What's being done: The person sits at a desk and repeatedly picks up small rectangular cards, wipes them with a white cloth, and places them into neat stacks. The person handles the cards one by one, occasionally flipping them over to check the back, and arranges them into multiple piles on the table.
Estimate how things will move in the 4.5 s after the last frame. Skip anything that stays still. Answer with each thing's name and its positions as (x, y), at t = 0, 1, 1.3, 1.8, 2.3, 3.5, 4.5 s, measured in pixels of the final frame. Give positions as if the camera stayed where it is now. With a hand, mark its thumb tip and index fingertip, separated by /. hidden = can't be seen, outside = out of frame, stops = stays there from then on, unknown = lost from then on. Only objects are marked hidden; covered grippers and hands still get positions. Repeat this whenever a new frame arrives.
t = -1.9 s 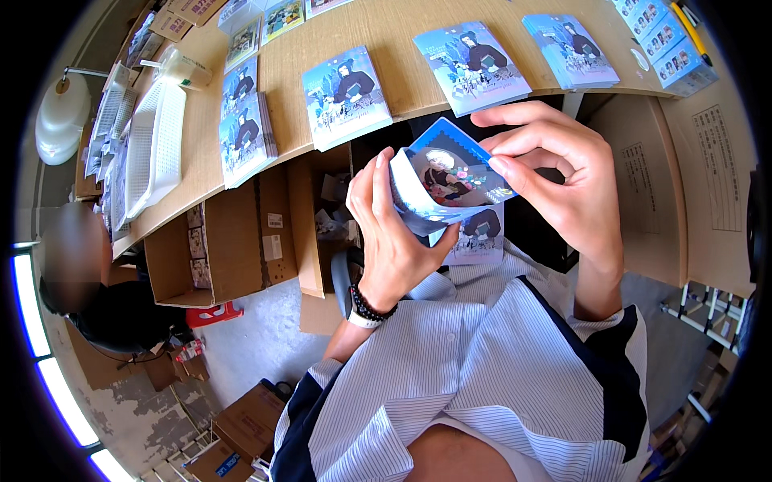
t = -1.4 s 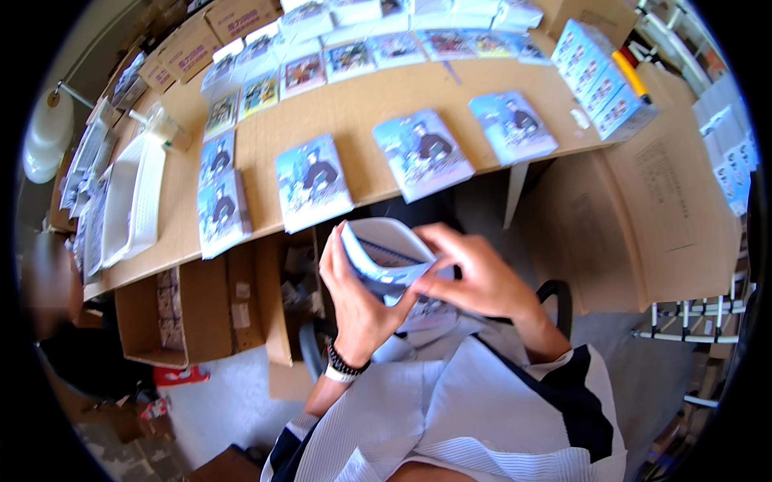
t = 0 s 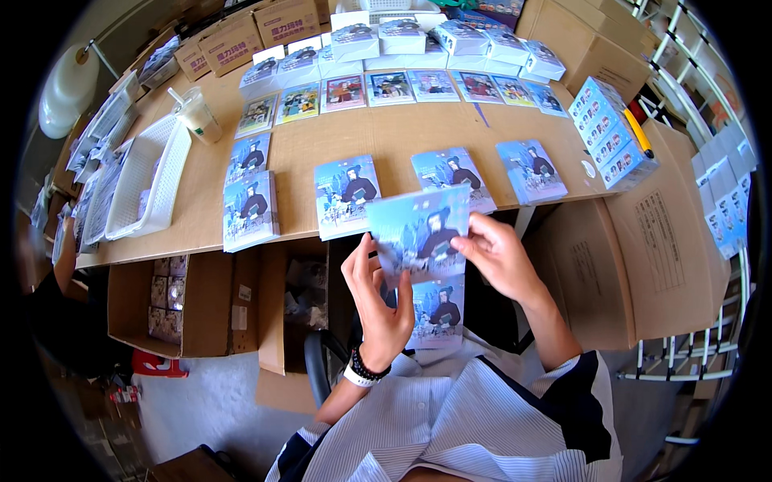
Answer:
blue illustrated card envelope: (419, 233) (579, 135) (573, 132) (527, 115) (526, 124) (536, 131) (536, 131)
blue illustrated card envelope: (434, 313) (434, 313) (465, 320) (473, 318) (476, 322) (464, 341) (459, 310)
left hand: (401, 275)/(364, 237) (426, 310)/(429, 275) (437, 317)/(438, 294) (443, 316)/(443, 302) (455, 323)/(456, 304) (453, 351)/(462, 333) (457, 351)/(467, 288)
right hand: (452, 242)/(455, 238) (591, 135)/(590, 131) (585, 132)/(586, 127) (537, 108)/(539, 104) (537, 123)/(534, 115) (526, 137)/(525, 132) (470, 305)/(475, 298)

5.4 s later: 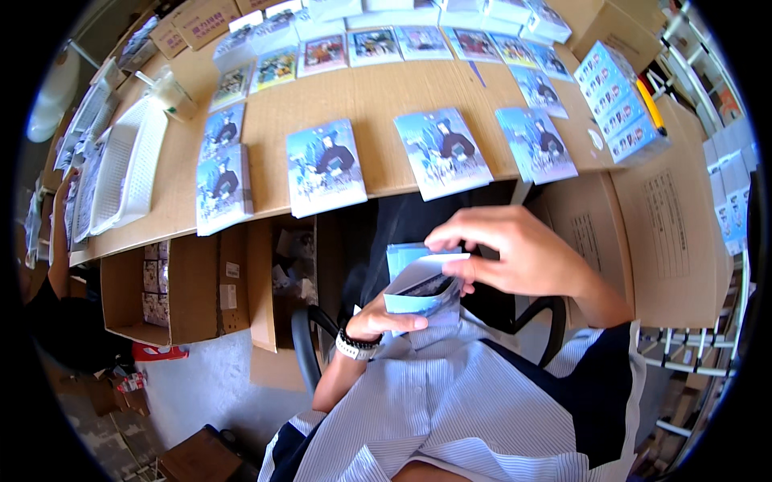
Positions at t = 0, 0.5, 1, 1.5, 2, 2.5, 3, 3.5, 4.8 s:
blue illustrated card envelope: (425, 289) (404, 115) (381, 91) stops
blue illustrated card envelope: (408, 259) (408, 259) (408, 259) (423, 305) (427, 321) (418, 325) (412, 323) (409, 312) (565, 97)
light blue picture card: hidden hidden hidden hidden hidden (416, 319) (415, 287) hidden hidden
left hand: (423, 328)/(454, 265) (439, 276)/(438, 244) (423, 284)/(424, 248) (418, 299)/(427, 274) (418, 316)/(412, 284) (414, 374)/(443, 296) (393, 364)/(445, 289) (390, 343)/(409, 291) (430, 294)/(430, 252)
right hand: (445, 269)/(443, 247) (412, 56)/(408, 62) (377, 55)/(378, 54) (400, 136)/(399, 132) (449, 306)/(443, 296) (443, 312)/(441, 307) (433, 256)/(436, 249) (425, 296)/(416, 272) (567, 106)/(568, 103)

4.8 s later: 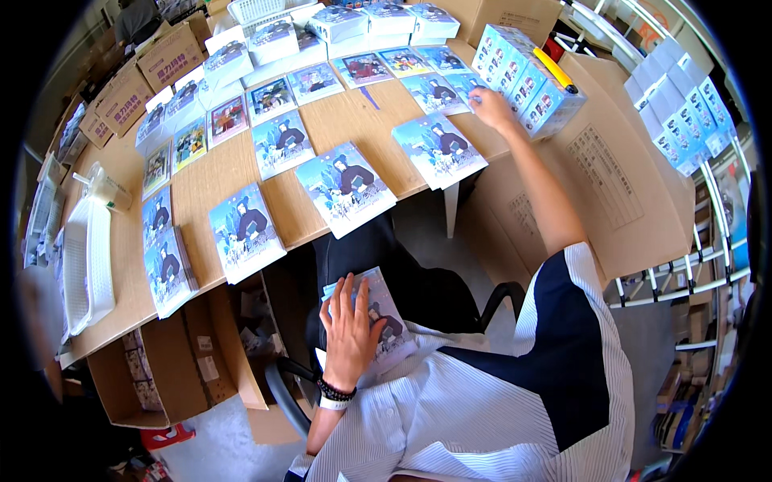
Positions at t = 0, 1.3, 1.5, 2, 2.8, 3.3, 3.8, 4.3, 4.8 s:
blue illustrated card envelope: (380, 317) (372, 344) (370, 340) (381, 346) (369, 341) (337, 292) (242, 133) (240, 155) (232, 170)
blue illustrated card envelope: hidden (346, 310) (346, 310) (346, 310) (346, 310) (346, 310) (346, 310) (355, 333) (357, 344)
left hand: (380, 321)/(365, 283) (361, 385)/(378, 319) (373, 382)/(379, 318) (387, 390)/(396, 315) (366, 379)/(384, 317) (345, 318)/(356, 310) (374, 317)/(365, 292) (371, 318)/(367, 298) (361, 325)/(360, 302)
right hand: (471, 99)/(471, 95) (389, 327)/(385, 317) (384, 326)/(372, 317) (396, 327)/(394, 324) (387, 315)/(381, 302) (363, 284)/(362, 270) (250, 115)/(258, 109) (250, 152)/(243, 146) (238, 177)/(238, 176)

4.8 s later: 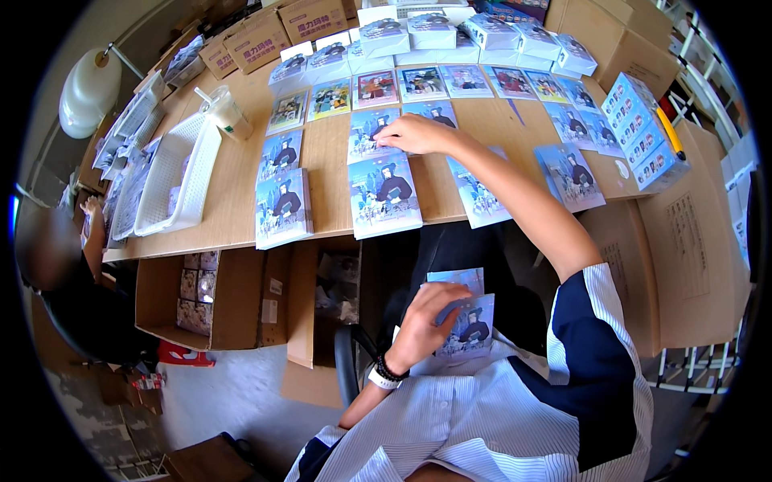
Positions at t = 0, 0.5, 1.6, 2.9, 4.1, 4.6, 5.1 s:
blue illustrated card envelope: (463, 328) (461, 340) (447, 314) (485, 124) hidden (484, 124) (484, 124)
blue illustrated card envelope: (458, 282) (458, 282) (458, 282) (479, 339) (463, 317) (460, 313) (439, 318)
left hand: (459, 314)/(469, 292) (447, 362)/(491, 324) (432, 334)/(449, 297) (464, 355)/(488, 320) (466, 359)/(484, 287) (466, 354)/(483, 292) (446, 342)/(465, 284)
right hand: (380, 143)/(378, 142) (426, 213)/(420, 211) (470, 290)/(467, 275) (485, 129)/(479, 123) (486, 310)/(475, 303) (488, 306)/(479, 300) (466, 298)/(448, 290)

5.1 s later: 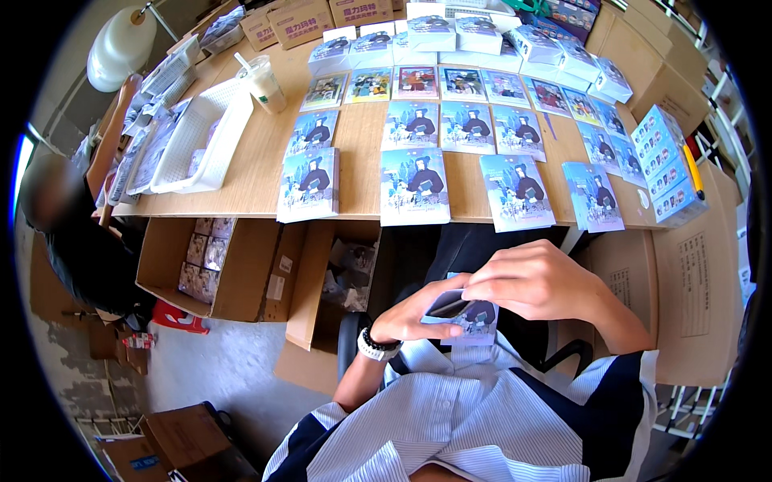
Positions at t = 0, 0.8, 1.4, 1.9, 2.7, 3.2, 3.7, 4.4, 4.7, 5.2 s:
blue illustrated card envelope: (458, 313) (369, 111) (361, 126) stops
blue illustrated card envelope: (473, 337) (473, 337) (473, 337) (471, 335) (487, 315) (476, 319) (533, 216) (560, 143) stops
dark red picture card: hidden hidden hidden hidden (488, 308) (501, 289) hidden hidden hidden hidden
left hand: (457, 341)/(482, 286) (467, 301)/(471, 280) (471, 311)/(485, 280) (463, 326)/(476, 305) (467, 363)/(497, 280) (457, 354)/(507, 288) (473, 330)/(507, 269) (511, 312)/(529, 278) (532, 306)/(547, 277) (573, 309)/(592, 289)
right hand: (485, 298)/(470, 288) (380, 82)/(381, 82) (370, 129)/(366, 125) (482, 276)/(475, 264) (506, 315)/(505, 304) (529, 261)/(531, 255) (570, 178)/(560, 165) (565, 120)/(558, 113) (595, 158)/(597, 152) (575, 216)/(605, 185)

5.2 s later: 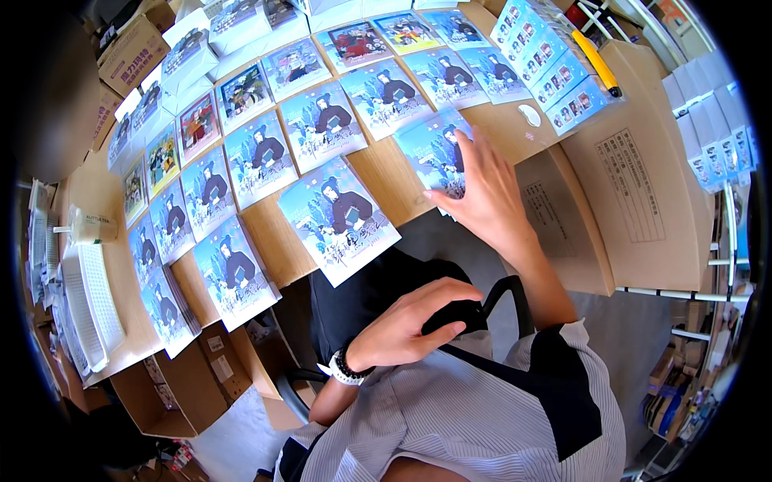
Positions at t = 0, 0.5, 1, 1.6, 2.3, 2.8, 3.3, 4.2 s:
blue illustrated card envelope: (439, 154) (428, 180) (415, 232) (380, 267) (266, 260) (207, 253) (149, 249) (116, 246)
blue illustrated card envelope: hidden (449, 156) (449, 156) (449, 156) (449, 156) (449, 156) (449, 156) (379, 207)
left hand: (462, 328)/(479, 297) (448, 299)/(402, 184) (427, 321)/(415, 165) (402, 338)/(399, 188) (289, 281)/(288, 265) (210, 268)/(205, 264) (131, 250)/(135, 250) (260, 277)/(230, 202)
right hand: (437, 187)/(464, 132) (437, 262)/(481, 144) (410, 300)/(448, 204) (383, 311)/(417, 241) (336, 256)/(336, 201) (343, 245)/(333, 219) (373, 226)/(361, 215) (345, 257)/(407, 127)

